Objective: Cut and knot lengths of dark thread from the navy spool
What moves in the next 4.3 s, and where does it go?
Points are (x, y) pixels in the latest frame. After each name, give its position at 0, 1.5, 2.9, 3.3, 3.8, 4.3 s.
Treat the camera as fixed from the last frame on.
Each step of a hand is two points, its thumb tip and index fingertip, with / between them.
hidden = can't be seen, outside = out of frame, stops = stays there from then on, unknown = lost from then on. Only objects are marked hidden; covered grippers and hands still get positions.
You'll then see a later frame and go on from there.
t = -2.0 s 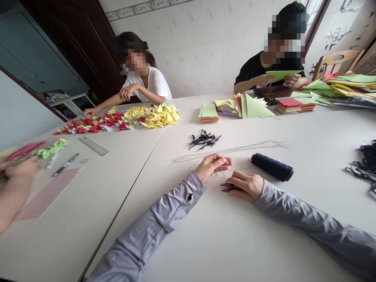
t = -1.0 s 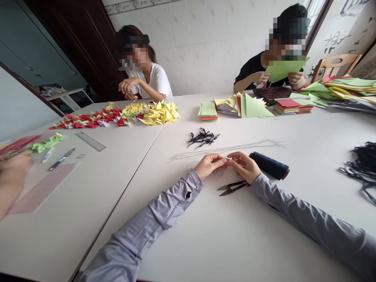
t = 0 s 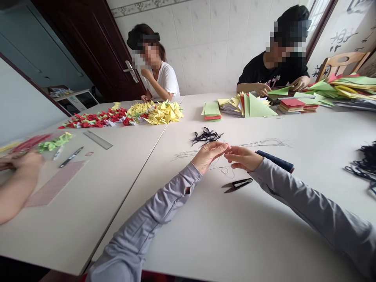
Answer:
length of dark thread: (226, 161) (219, 167) (221, 165) (221, 164) stops
left hand: (228, 146)/(230, 148) (214, 143)/(213, 148) (221, 149)/(221, 153) (223, 153)/(222, 156) (222, 152)/(221, 156) (220, 151)/(217, 157)
right hand: (223, 157)/(223, 155) (227, 156)/(228, 161) (222, 160)/(222, 155) (217, 159)/(221, 162) (216, 160)/(221, 163) (219, 156)/(225, 157)

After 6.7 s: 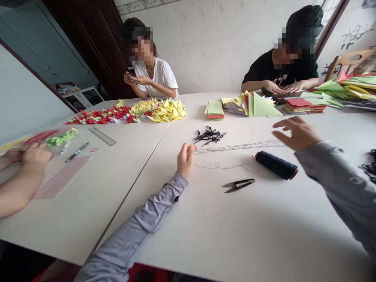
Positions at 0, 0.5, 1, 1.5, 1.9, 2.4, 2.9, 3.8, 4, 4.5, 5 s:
navy thread spool: (276, 165) (276, 165) (276, 165) (276, 165) (276, 165) (263, 156) stops
length of dark thread: (222, 166) (223, 166) (223, 165) (224, 165) (227, 165) (229, 166) stops
left hand: (195, 147)/(198, 151) (209, 157)/(212, 154) (210, 156)/(213, 155) (211, 156)/(214, 157) (211, 157)/(213, 158) (211, 157)/(213, 159) (212, 157)/(213, 160) (212, 157)/(213, 159) (212, 157)/(213, 159) (214, 155)/(215, 158) (214, 154)/(215, 156)
right hand: (272, 132)/(272, 129) (243, 166)/(239, 166) (242, 163)/(238, 164) (245, 163)/(239, 164) (258, 153)/(257, 144) (259, 158)/(256, 148) stops

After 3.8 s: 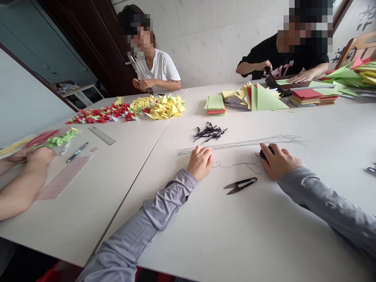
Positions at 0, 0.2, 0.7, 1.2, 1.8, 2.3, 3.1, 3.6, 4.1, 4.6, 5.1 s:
navy thread spool: (267, 154) (267, 154) (266, 153) (267, 153) (275, 160) (278, 162) (273, 161) (282, 163) (292, 158) (297, 170) (297, 170)
length of dark thread: (230, 165) (230, 165) (231, 165) (231, 164) (240, 165) (258, 169) (263, 172) (244, 170) (236, 169) (231, 167) (236, 166)
left hand: (211, 157)/(212, 159) (211, 157)/(212, 159) (213, 155)/(214, 157) (213, 154)/(215, 155) (226, 143)/(226, 149) (256, 155)/(252, 159) (268, 156)/(258, 164) (210, 135)/(207, 142) (220, 157)/(215, 163) (235, 156)/(228, 163) (218, 147)/(216, 153)
right hand: (263, 156)/(261, 145) (263, 157)/(260, 146) (263, 156)/(261, 145) (263, 156)/(260, 145) (263, 152)/(259, 140) (261, 155)/(256, 140) (262, 161)/(257, 145) (273, 162)/(269, 149) (272, 150)/(269, 145) (233, 156)/(237, 159) (250, 137)/(258, 142)

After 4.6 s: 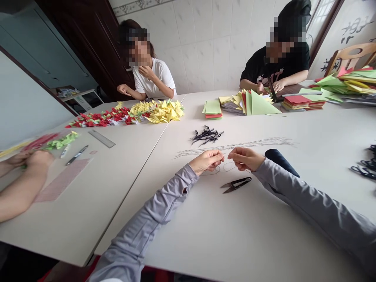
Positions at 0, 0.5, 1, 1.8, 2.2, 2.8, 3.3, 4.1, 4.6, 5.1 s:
length of dark thread: (225, 165) (229, 165) (222, 160) (219, 168) (217, 170) (216, 170) (219, 174) (223, 174) (221, 176) (221, 176)
left hand: (228, 155)/(222, 162) (214, 148)/(212, 153) (221, 147)/(227, 158) (225, 154)/(225, 155) (223, 152)/(224, 154) (221, 151)/(223, 154) (227, 155)/(228, 157) (234, 159)/(234, 163) (231, 159)/(231, 163) (231, 159)/(231, 163)
right hand: (227, 155)/(230, 158) (241, 139)/(249, 143) (226, 159)/(228, 163) (224, 170)/(221, 172) (224, 171)/(221, 174) (221, 172)/(223, 174) (229, 152)/(230, 153) (227, 155)/(230, 157) (228, 153)/(229, 155) (229, 152)/(226, 152)

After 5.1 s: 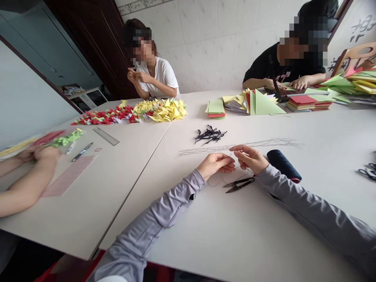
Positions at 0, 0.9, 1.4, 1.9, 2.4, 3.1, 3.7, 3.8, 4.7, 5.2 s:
navy thread spool: (284, 166) (284, 166) (284, 166) (284, 166) (300, 155) (274, 151) (274, 155) stops
length of dark thread: (225, 175) (225, 163) (214, 160) (216, 165) (216, 166) (217, 170) (225, 166) (226, 155) (214, 165) (247, 160)
left hand: (235, 158)/(234, 162) (223, 146)/(225, 148) (181, 160)/(180, 162) (175, 163)/(174, 165) (168, 165)/(167, 166) (199, 144)/(199, 146) (202, 141)/(202, 140) (187, 144)/(185, 140) (166, 144)/(165, 145) (253, 154)/(248, 159)
right hand: (233, 151)/(230, 151) (228, 156)/(226, 160) (246, 156)/(245, 161) (255, 157)/(253, 158) (292, 157)/(292, 147) (266, 154)/(261, 150) (229, 150)/(227, 155) (236, 150)/(235, 155) (254, 163)/(253, 168) (255, 161)/(249, 164)

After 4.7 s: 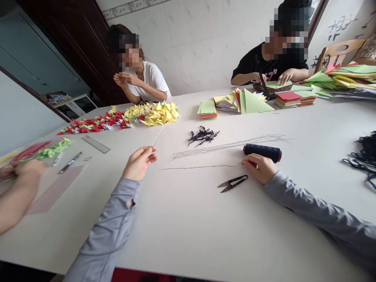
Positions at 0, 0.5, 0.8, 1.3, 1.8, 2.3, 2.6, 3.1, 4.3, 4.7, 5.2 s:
navy thread spool: (263, 153) (263, 153) (263, 153) (255, 149) (268, 149) (275, 150) stops
black thread snips: (233, 183) (233, 183) (233, 183) (233, 183) (233, 183) (233, 183) (233, 183) (233, 183) (242, 162) stops
length of dark thread: (206, 166) (238, 159) (238, 158) (237, 160) (232, 161) (227, 161) (223, 161) (227, 160) stops
left hand: (156, 149)/(155, 150) (242, 153)/(238, 157) (243, 154)/(239, 162) (238, 160)/(236, 165) (226, 160)/(224, 165) (220, 160)/(219, 165) stops
right hand: (244, 161)/(243, 166) (244, 160)/(240, 162) (243, 158)/(239, 161) (249, 156)/(244, 155) (261, 155)/(259, 146) (250, 152)/(245, 145) (227, 160)/(224, 161) (241, 162)/(232, 159) (242, 166)/(241, 158) (245, 166)/(240, 158) (249, 167)/(240, 158)

